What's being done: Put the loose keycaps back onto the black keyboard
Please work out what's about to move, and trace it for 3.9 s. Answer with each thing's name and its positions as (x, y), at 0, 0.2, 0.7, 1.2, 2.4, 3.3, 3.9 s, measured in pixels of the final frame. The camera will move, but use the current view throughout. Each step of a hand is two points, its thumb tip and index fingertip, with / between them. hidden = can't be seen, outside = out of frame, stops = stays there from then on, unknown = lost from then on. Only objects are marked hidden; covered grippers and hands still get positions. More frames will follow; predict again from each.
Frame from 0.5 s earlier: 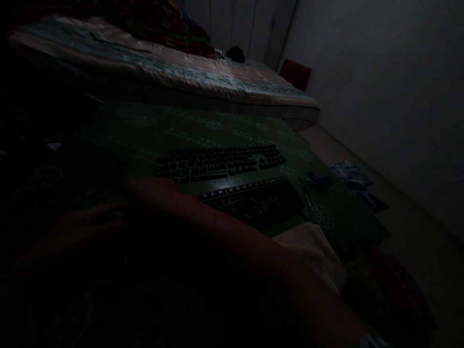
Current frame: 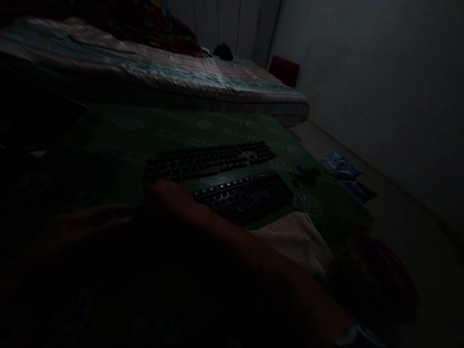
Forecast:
right hand: (145, 206)/(148, 205) (154, 208)/(158, 207) (155, 210)/(158, 210) (157, 214)/(163, 214) (158, 219)/(163, 219) (148, 213)/(147, 214) (163, 157)/(162, 160)

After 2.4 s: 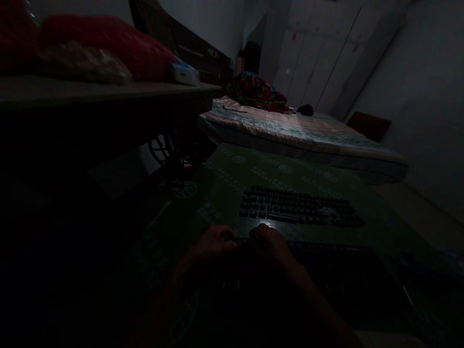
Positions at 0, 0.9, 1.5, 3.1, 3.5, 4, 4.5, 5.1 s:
black keycap: hidden hidden hidden (254, 184) (250, 226) (243, 240) stops
right hand: (252, 241)/(252, 242) (248, 233)/(244, 232) (261, 186)/(258, 188) (255, 184)/(253, 185) (253, 234)/(248, 234) (246, 252)/(239, 249) (245, 255)/(239, 253) (244, 254)/(239, 254)

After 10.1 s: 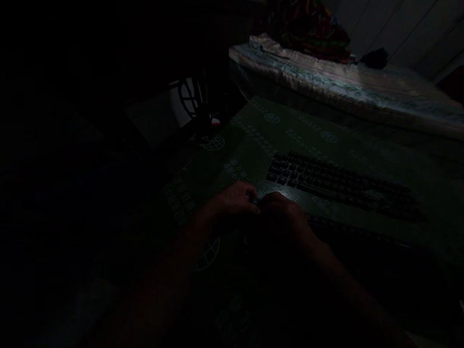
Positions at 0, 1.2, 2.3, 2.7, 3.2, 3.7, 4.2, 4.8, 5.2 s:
black keycap: hidden hidden hidden hidden hidden hidden (291, 150) (273, 204) (271, 203)
right hand: (264, 217)/(261, 220) (278, 203)/(276, 208) (278, 204)/(275, 207) (300, 154)/(299, 159) (294, 149)/(292, 153) (291, 152)/(290, 153) (288, 155)/(283, 155) (277, 213)/(270, 212) (274, 212)/(268, 217)

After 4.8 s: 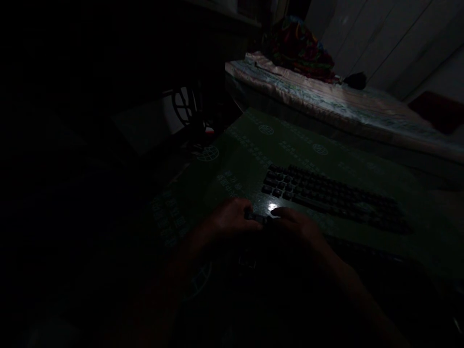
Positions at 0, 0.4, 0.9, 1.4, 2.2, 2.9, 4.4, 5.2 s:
right hand: (274, 229)/(266, 227) (271, 227)/(265, 233) (270, 229)/(265, 236) (268, 232)/(263, 237) (271, 227)/(262, 227) (270, 229)/(262, 229) stops

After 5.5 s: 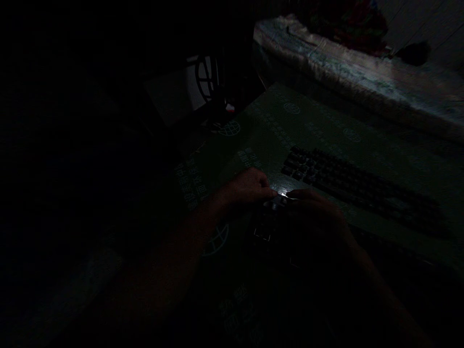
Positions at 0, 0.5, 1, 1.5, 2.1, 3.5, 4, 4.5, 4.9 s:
left hand: (274, 196)/(269, 197) (274, 195)/(269, 197) (278, 205)/(271, 196) (278, 210)/(270, 198) (283, 211)/(269, 196) (276, 206)/(273, 193) stops
right hand: (293, 213)/(286, 209) (290, 217)/(281, 212) (287, 216)/(277, 210) (286, 214)/(279, 211) (296, 214)/(289, 210) (319, 185)/(313, 192) (327, 146)/(320, 150) unknown

